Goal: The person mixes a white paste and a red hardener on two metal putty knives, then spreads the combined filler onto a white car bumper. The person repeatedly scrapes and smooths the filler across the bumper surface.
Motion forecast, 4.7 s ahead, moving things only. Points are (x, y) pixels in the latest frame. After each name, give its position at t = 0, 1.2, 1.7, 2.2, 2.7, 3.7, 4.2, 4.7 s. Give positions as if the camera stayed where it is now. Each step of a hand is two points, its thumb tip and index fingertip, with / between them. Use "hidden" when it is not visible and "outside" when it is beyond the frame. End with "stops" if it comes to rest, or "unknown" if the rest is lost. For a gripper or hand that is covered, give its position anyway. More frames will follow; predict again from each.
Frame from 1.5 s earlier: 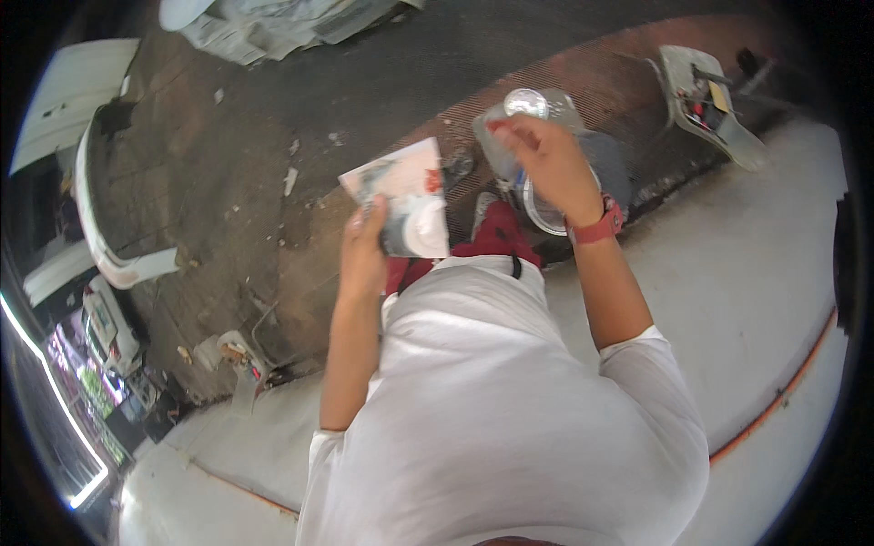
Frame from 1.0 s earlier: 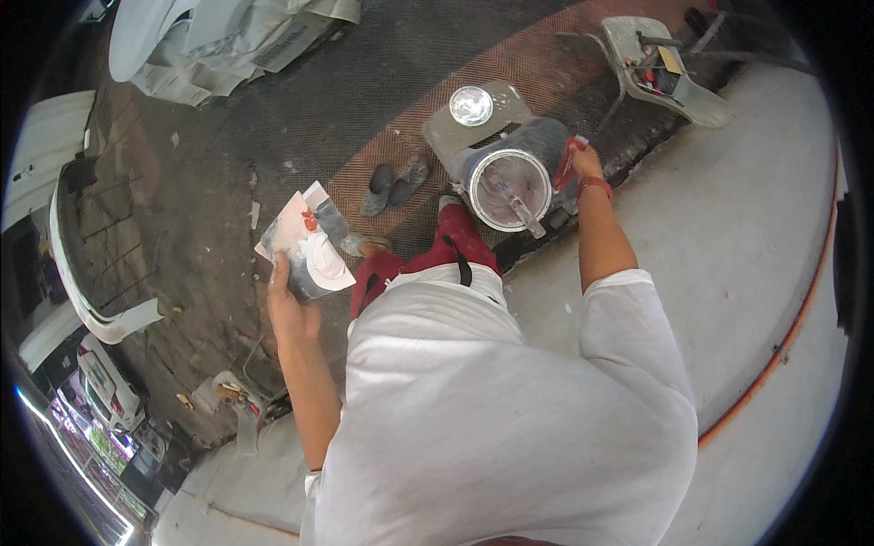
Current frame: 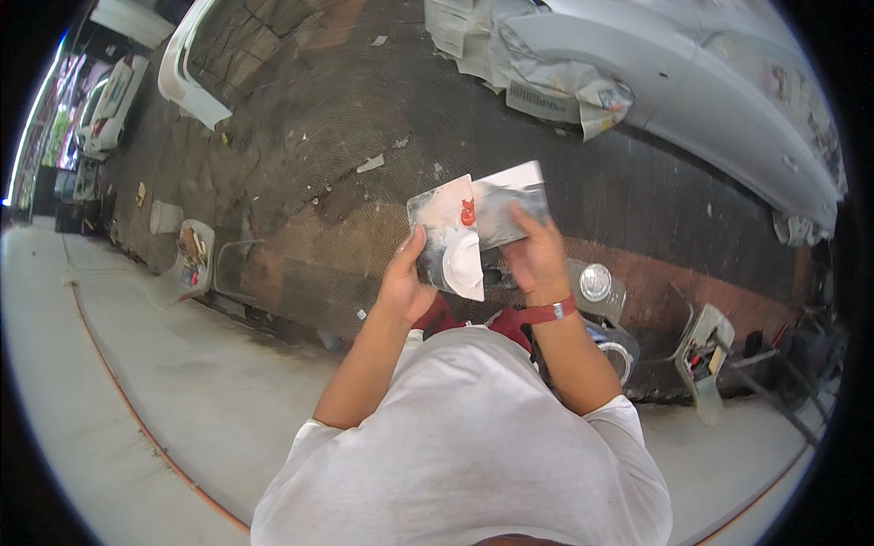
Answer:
metal putty knife with white paste and red hardener: (448, 236) (287, 79) (284, 8) outside outside outside outside outside
metal putty knife with pink-smeared edge: (509, 203) (296, 52) outside outside outside outside stops
left hand: (418, 227)/(444, 215) (268, 80)/(274, 80) (272, 8)/(277, 11) outside outside outside outside outside
right hand: (518, 205)/(516, 184) (312, 56)/(289, 43) outside outside outside outside outside outside

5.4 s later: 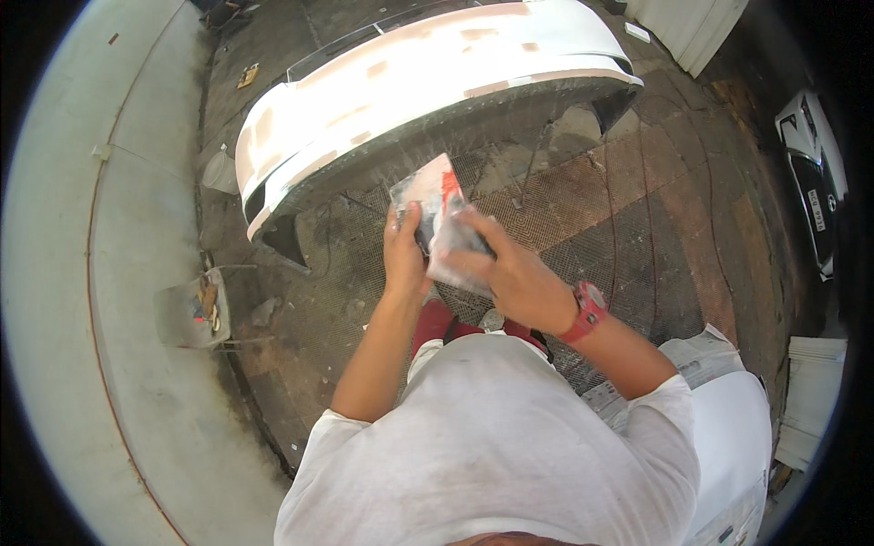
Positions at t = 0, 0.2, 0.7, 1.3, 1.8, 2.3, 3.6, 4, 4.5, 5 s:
metal putty knife with white paste and red hardener: (427, 199) (442, 218) (430, 208) (412, 203) (424, 201) (465, 244) (424, 218) (446, 232) (411, 207) (413, 212)
metal putty knife with pink-smeared edge: (463, 254) (517, 194) (509, 223) (472, 243) (484, 221) (528, 221) (479, 224) (507, 188) (451, 265) (480, 231)
left hand: (411, 204)/(412, 189) (420, 211)/(420, 196) (410, 207)/(412, 192) (396, 204)/(398, 189) (405, 202)/(408, 188) (437, 217)/(448, 203) (408, 213)/(408, 199) (422, 213)/(425, 199) (395, 211)/(398, 197) (393, 213)/(394, 197)
right hand: (489, 266)/(453, 251) (521, 221)/(494, 192) (522, 247)/(485, 217) (500, 271)/(456, 260) (492, 233)/(480, 196) (532, 213)/(523, 190) (497, 240)/(460, 215) (518, 223)/(485, 190) (475, 280)/(437, 264) (489, 243)/(475, 211)

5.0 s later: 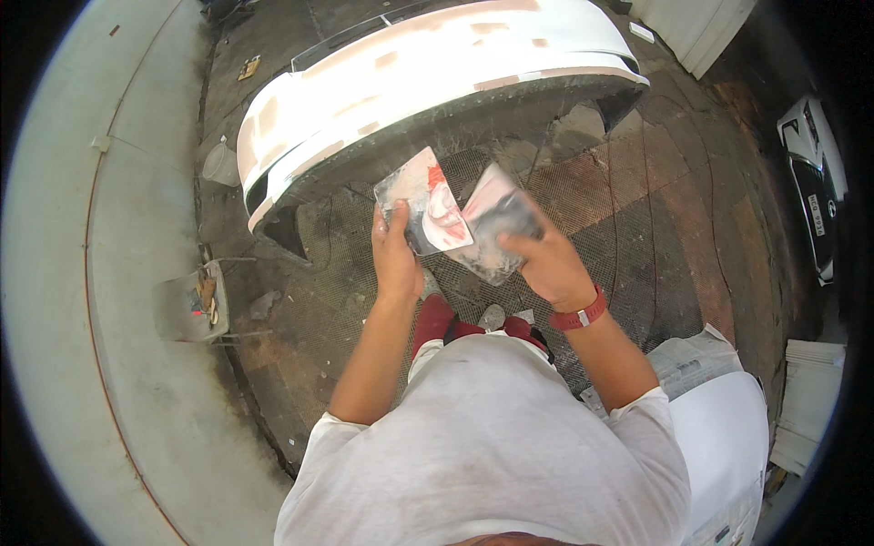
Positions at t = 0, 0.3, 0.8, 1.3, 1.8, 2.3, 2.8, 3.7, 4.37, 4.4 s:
metal putty knife with white paste and red hardener: (423, 203) (433, 202) (409, 199) (442, 210) (459, 227) (425, 195) (426, 205) (435, 205) (438, 217) (438, 216)
metal putty knife with pink-smeared edge: (493, 224) (520, 198) (477, 244) (511, 202) (527, 184) (465, 255) (495, 226) (493, 235) (503, 194) (500, 205)
left hand: (404, 203)/(404, 188) (414, 198)/(413, 182) (392, 200)/(394, 187) (424, 207)/(420, 192) (435, 209)/(438, 194) (409, 202)/(411, 188) (405, 205)/(407, 190) (424, 213)/(412, 197) (417, 216)/(415, 200) (416, 215)/(413, 200)
right hand: (502, 236)/(488, 203) (531, 228)/(506, 189) (500, 274)/(461, 268) (529, 226)/(484, 205) (533, 217)/(505, 185) (488, 277)/(452, 256) (499, 239)/(484, 205) (496, 264)/(463, 244) (524, 225)/(484, 203) (520, 228)/(478, 208)

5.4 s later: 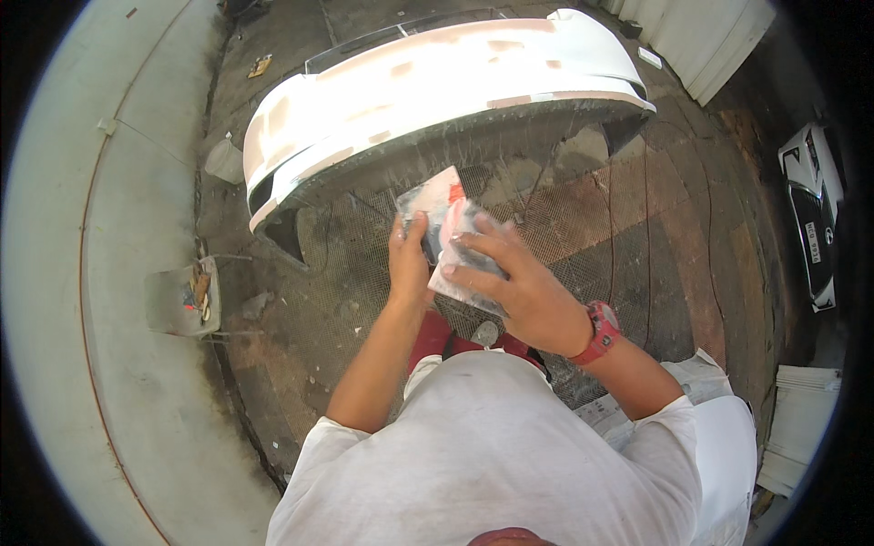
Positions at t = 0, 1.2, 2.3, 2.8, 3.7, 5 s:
metal putty knife with white paste and red hardener: (433, 207) (465, 239) (432, 218) (440, 209) (432, 207) (413, 207)
metal putty knife with pink-smeared edge: (468, 257) (530, 195) (481, 220) (483, 229) (490, 237) (536, 244)
left hand: (420, 213)/(425, 201) (442, 223)/(446, 210) (415, 214)/(418, 201) (425, 211)/(421, 198) (407, 203)/(406, 188) (395, 194)/(404, 185)
right hand: (503, 280)/(460, 263) (539, 225)/(525, 187) (497, 249)/(465, 219) (504, 257)/(461, 233) (496, 253)/(487, 213) (542, 246)/(555, 229)

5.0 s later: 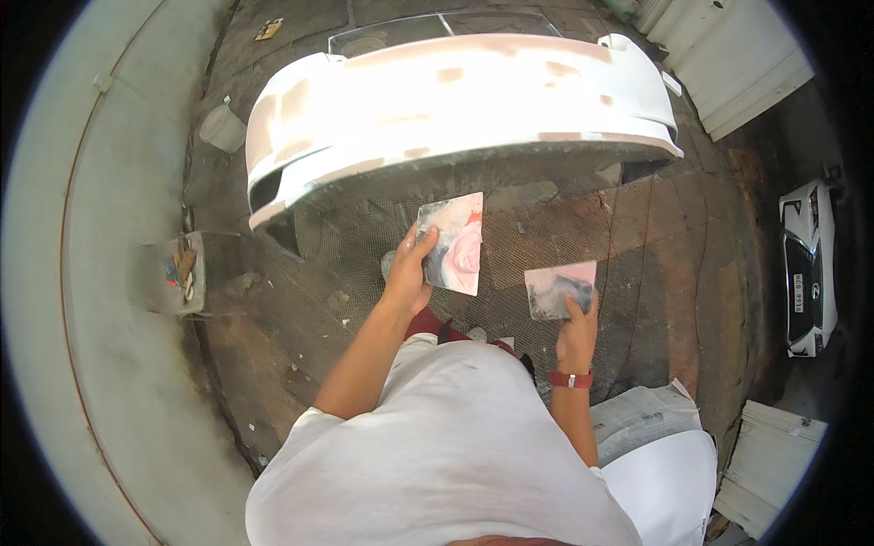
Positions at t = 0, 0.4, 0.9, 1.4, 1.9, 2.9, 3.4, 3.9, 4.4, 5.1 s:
metal putty knife with white paste and red hardener: (451, 243) (352, 152) (299, 121) (279, 119) (271, 124) (264, 133) (260, 140) (260, 143) (262, 144) (285, 133)
metal putty knife with pink-smeared edge: (561, 291) (526, 175) (415, 58) (382, 43) (377, 49) (380, 52) (388, 46) (384, 35) (355, 48) (337, 62)
left hand: (435, 228)/(441, 214) (332, 140)/(347, 135) (281, 114)/(294, 114) (261, 114)/(273, 113) (252, 121)/(264, 120) (245, 130)/(258, 128) (242, 137)/(254, 134) (241, 140)/(255, 137) (241, 141)/(255, 139) (270, 124)/(285, 118)
right hand: (569, 295)/(581, 277) (529, 183)/(542, 177) (413, 58)/(432, 55) (381, 43)/(393, 38) (379, 48)/(391, 40) (381, 52)/(394, 42) (387, 48)/(399, 40) (387, 32)/(396, 29) (368, 44)/(348, 46) (336, 50)/(347, 37)

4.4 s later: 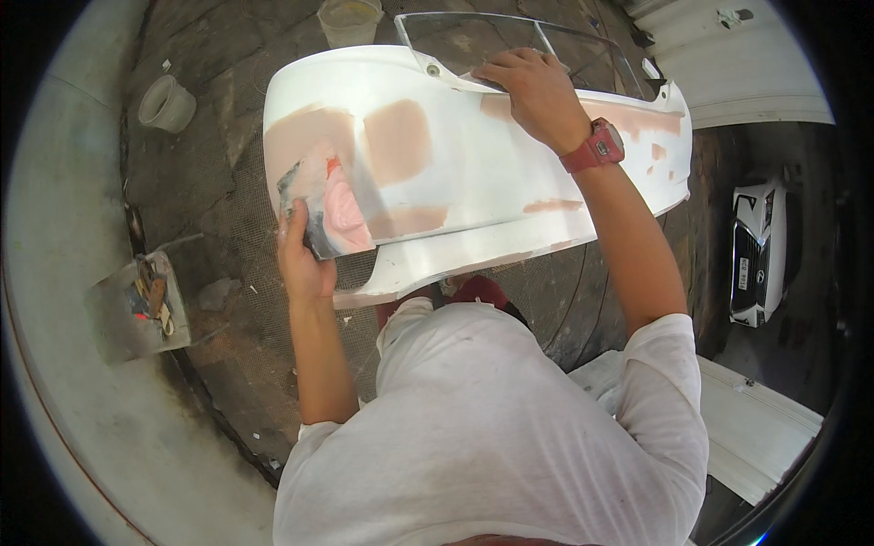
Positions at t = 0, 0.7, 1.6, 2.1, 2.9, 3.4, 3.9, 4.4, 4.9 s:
metal putty knife with white paste and red hardener: (326, 201) (384, 197) (503, 199) (604, 306) (623, 350) (600, 324) (608, 334) (622, 350) (617, 323)
metal putty knife with pink-smeared edge: (492, 78) (520, 132) (587, 270) (632, 347) (664, 352) (621, 390) (649, 360) (666, 342) (634, 383)
left hand: (296, 202)/(301, 185) (360, 183)/(366, 162) (493, 197)/(484, 175) (605, 309)/(596, 281) (631, 350)/(623, 317) (600, 331)/(595, 306) (610, 335)/(604, 311) (627, 343)/(625, 322) (618, 329)/(611, 303)
right hand: (515, 82)/(478, 69) (532, 119)/(526, 85) (573, 312)/(554, 294) (626, 359)/(641, 334) (651, 365)/(667, 346) (615, 403)/(610, 405) (644, 369)/(646, 356) (652, 361)/(655, 345) (631, 392)/(636, 386)

